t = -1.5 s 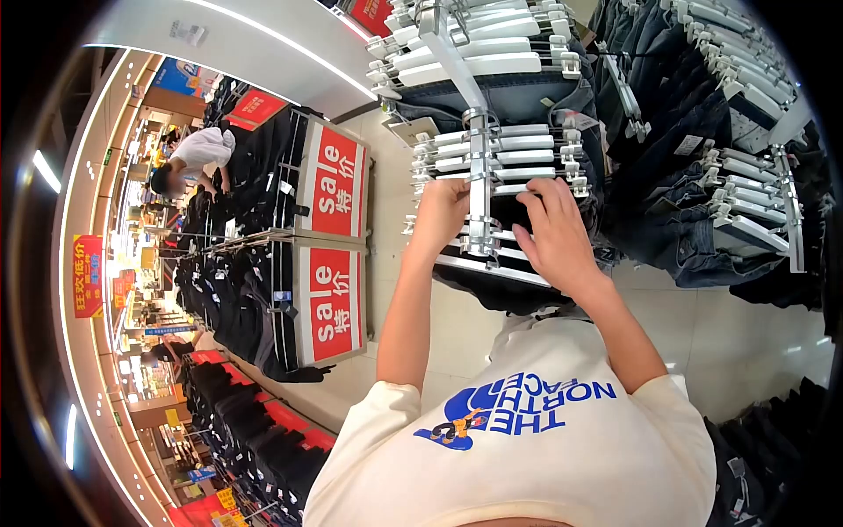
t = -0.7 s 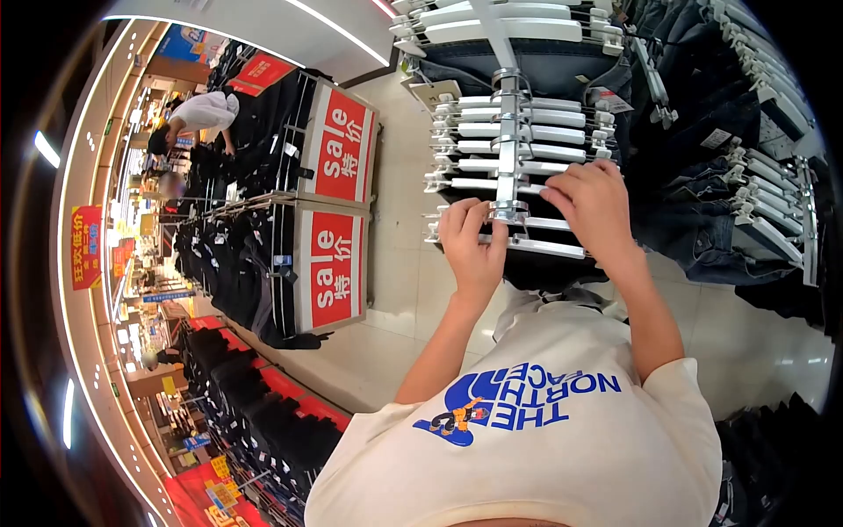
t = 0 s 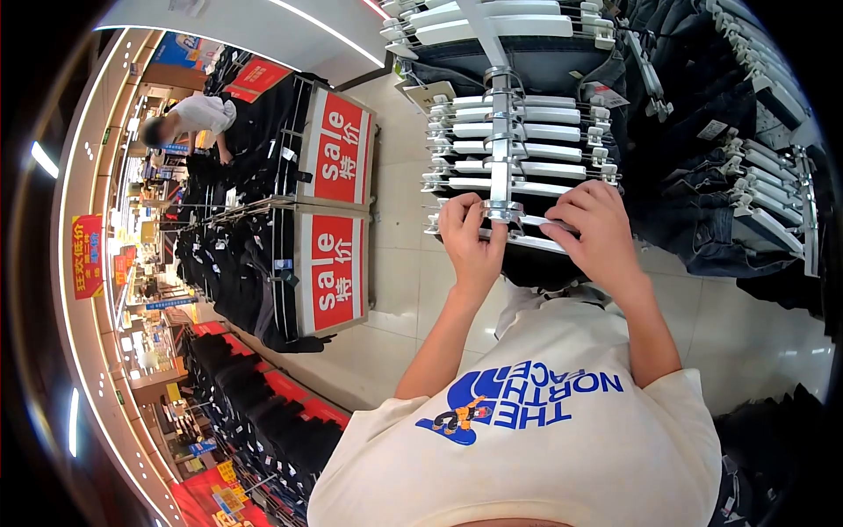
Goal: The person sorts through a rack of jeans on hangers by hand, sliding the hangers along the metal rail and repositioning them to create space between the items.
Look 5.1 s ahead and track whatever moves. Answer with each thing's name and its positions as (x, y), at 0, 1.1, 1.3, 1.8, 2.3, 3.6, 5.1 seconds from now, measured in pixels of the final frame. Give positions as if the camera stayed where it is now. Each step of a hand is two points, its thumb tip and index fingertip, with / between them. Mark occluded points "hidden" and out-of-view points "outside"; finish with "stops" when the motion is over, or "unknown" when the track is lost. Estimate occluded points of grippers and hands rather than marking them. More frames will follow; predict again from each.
dark jeans on white clip hanger: (506, 238) (506, 231) (505, 226) (504, 212) (510, 227) stops
dark jeans on white clip hanger: (506, 216) (506, 204) (505, 202) (505, 194) (512, 205) stops
dark jeans on white clip hanger: (508, 115) (508, 115) (508, 115) (508, 115) (510, 111) (520, 112) (525, 111)
left hand: (501, 219)/(489, 209) (498, 216)/(491, 195) (494, 215)/(485, 192) (486, 205)/(479, 186) (490, 121)/(490, 108) (502, 141)/(494, 98) (508, 104)/(501, 105)
right hand: (549, 228)/(555, 218) (549, 248)/(558, 233) (549, 239)/(559, 229) (548, 224)/(559, 213) (558, 133)/(560, 111) (545, 133)/(548, 100) (548, 144)/(540, 130)

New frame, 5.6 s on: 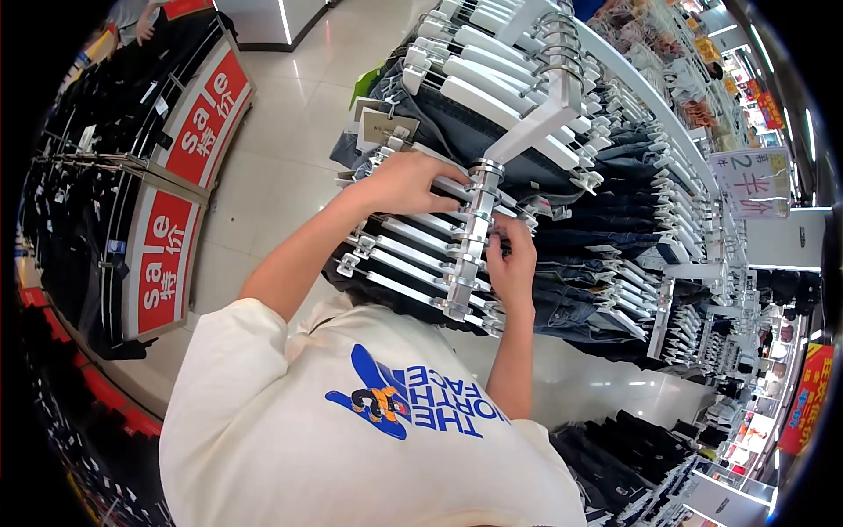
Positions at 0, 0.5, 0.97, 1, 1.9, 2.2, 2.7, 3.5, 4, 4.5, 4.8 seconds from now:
left hand: (453, 204)/(458, 183) (455, 205)/(464, 182) (459, 201)/(462, 182) (459, 200)/(462, 181) (452, 214)/(465, 181) (452, 226)/(470, 182) (447, 221)/(462, 181) (429, 246)/(444, 214) (418, 230)/(426, 213) (431, 262)/(452, 228) (418, 242)/(431, 213)
right hand: (494, 237)/(491, 229) (493, 234)/(489, 225) (495, 232)/(494, 221) (495, 232)/(494, 221) (477, 232)/(487, 221) (478, 233)/(487, 225) (478, 232)/(489, 223) (474, 286)/(484, 261) (472, 300)/(479, 283) (473, 297)/(478, 294) (471, 300)/(476, 300)

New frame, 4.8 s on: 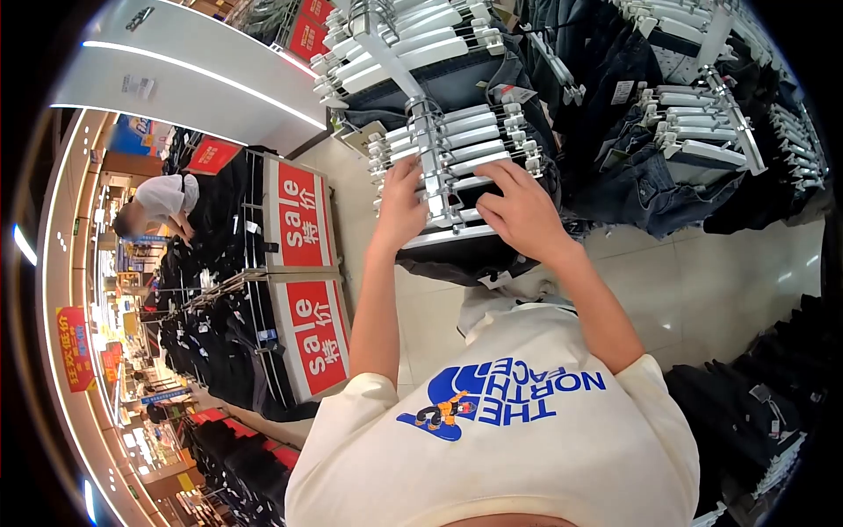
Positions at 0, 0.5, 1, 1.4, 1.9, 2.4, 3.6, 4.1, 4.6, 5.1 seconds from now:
left hand: (437, 194)/(430, 167) (446, 197)/(438, 176) (438, 217)/(435, 194) (437, 213)/(434, 185) (450, 206)/(433, 183) (445, 211)/(431, 181) (348, 101)/(351, 85) (356, 41)/(352, 38) stops
right hand: (483, 210)/(490, 208) (479, 218)/(487, 209) (472, 204)/(485, 198) (472, 198)/(484, 195) (466, 183)/(485, 190) (466, 182)/(486, 190) (479, 179)/(485, 187) (479, 50)/(478, 45) (417, 10)/(417, 4) (422, 8)/(419, 5)

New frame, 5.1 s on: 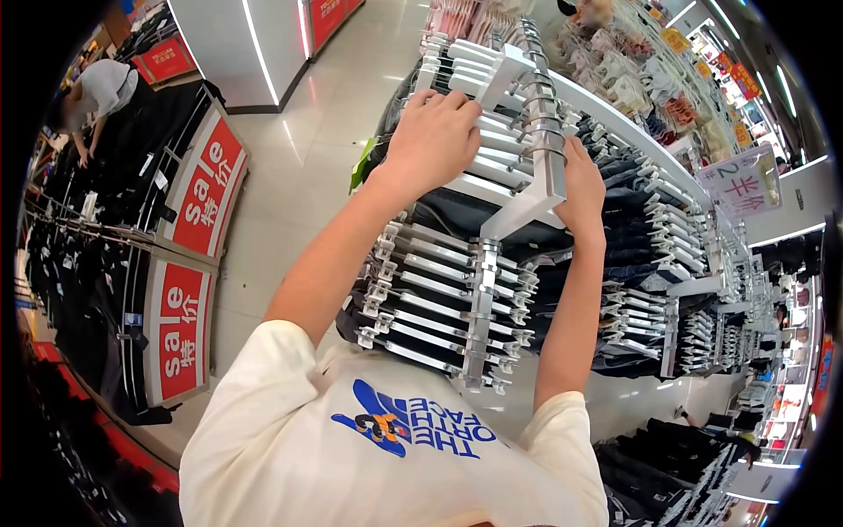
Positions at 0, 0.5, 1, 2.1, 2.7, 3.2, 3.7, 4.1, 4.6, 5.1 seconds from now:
left hand: (471, 128)/(472, 113) (474, 123)/(481, 111) (474, 128)/(478, 123) (469, 134)/(476, 138) (468, 137)/(471, 139) (475, 144)/(471, 142) (470, 142)/(472, 127) (484, 152)/(469, 150) (486, 176)/(478, 166) (487, 168)/(480, 158)
right hand: (556, 151)/(552, 139) (557, 150)/(552, 140) (554, 155)/(550, 145) (558, 156)/(557, 148) (564, 160)/(561, 146) (565, 174)/(577, 145) (549, 165)/(545, 154) (545, 164)/(541, 156) (542, 164)/(546, 156) (541, 163)/(552, 153)

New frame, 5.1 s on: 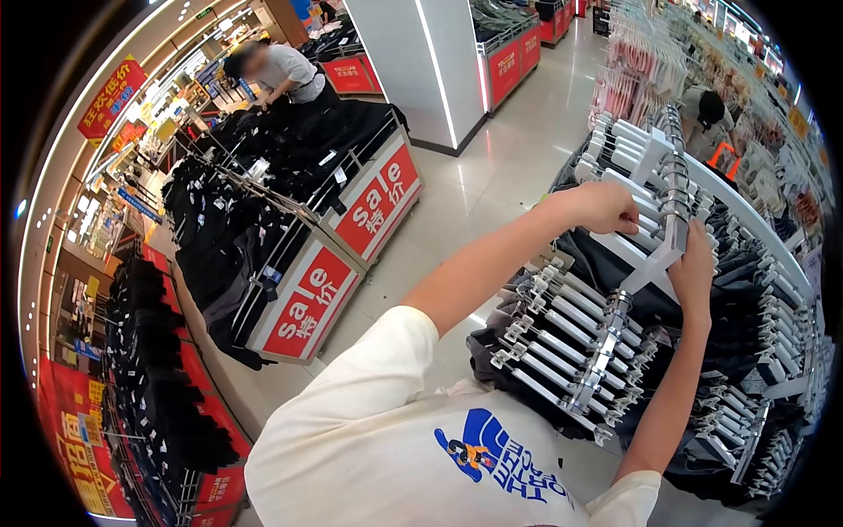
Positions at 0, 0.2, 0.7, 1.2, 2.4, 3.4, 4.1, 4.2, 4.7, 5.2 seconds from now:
blue jeans on thick white hanger: (643, 231) (644, 231) (645, 234) (642, 227) (650, 246) hidden hidden hidden hidden hidden
left hand: (633, 233)/(629, 225) (632, 236)/(629, 227) (633, 232)/(628, 223) (631, 226)/(633, 215) (581, 348)/(577, 308) (569, 344)/(583, 308) (549, 328)/(573, 297) (548, 328)/(570, 297) (551, 431)/(561, 420) (640, 502)/(662, 496)
right hand: (675, 235)/(684, 228) (672, 235)/(681, 226) (672, 252)/(672, 272) (667, 249)/(669, 264) (642, 354)/(652, 329) (603, 489)/(610, 485) (557, 525)/(571, 519) (554, 524)/(568, 515) outside outside

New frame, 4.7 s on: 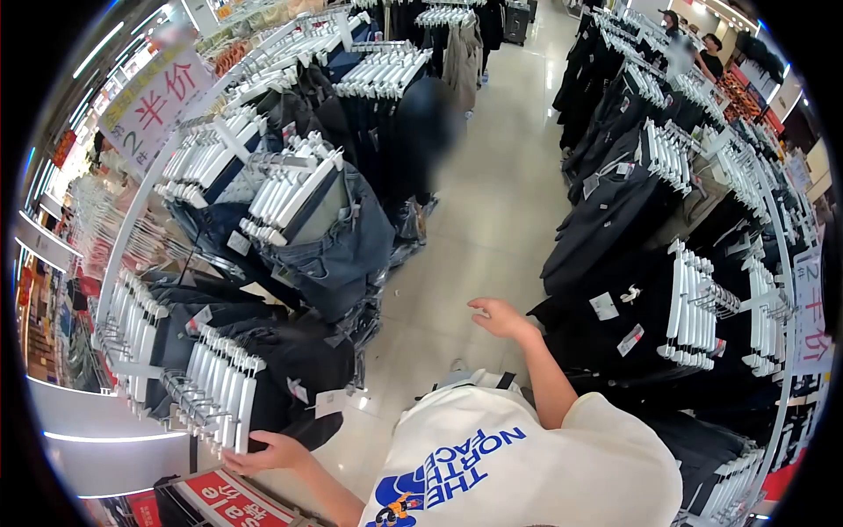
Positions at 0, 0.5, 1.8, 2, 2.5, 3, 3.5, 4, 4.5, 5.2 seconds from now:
left hand: (246, 433)/(220, 436) (314, 310)/(296, 290) (265, 208)/(251, 203) (266, 209)/(252, 202) (271, 216)/(253, 208) (272, 204)/(256, 200) stops
right hand: (472, 319)/(468, 304) (495, 307)/(492, 293) (385, 167)/(375, 166) (343, 142)/(338, 140) (302, 160)/(293, 154) (288, 168)/(276, 161) (287, 171)/(276, 163) (287, 171)/(277, 161) (287, 170)/(285, 161) (286, 171)/(283, 165)

